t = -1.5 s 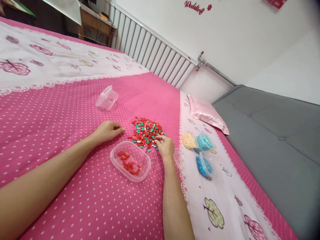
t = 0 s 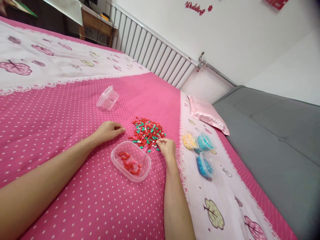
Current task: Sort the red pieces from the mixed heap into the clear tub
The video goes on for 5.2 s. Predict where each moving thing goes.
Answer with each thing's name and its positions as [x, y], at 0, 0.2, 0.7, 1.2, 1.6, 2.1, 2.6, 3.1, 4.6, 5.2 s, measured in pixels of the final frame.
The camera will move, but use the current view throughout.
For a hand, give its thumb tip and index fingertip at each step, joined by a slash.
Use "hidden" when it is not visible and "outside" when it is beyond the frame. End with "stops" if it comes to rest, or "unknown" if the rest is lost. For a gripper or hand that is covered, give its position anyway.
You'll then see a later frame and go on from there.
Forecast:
right hand: [157, 141]/[157, 142] [159, 137]/[159, 138] [173, 133]/[172, 133] [159, 137]/[159, 138] [154, 140]/[155, 143] [158, 138]/[158, 141] [172, 135]/[169, 134] [155, 141]/[157, 140] [155, 141]/[156, 143] [155, 143]/[156, 145]

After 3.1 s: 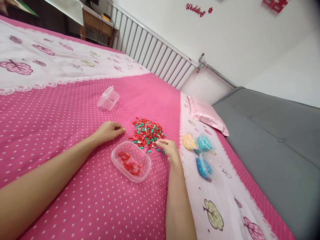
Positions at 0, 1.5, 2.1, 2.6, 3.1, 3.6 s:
handful of small red pieces: hidden hidden hidden [166, 140] [152, 143] hidden
right hand: [155, 141]/[157, 141] [155, 142]/[156, 144] [155, 143]/[156, 146] [171, 133]/[170, 130] [158, 130]/[151, 130] [169, 127]/[154, 130]

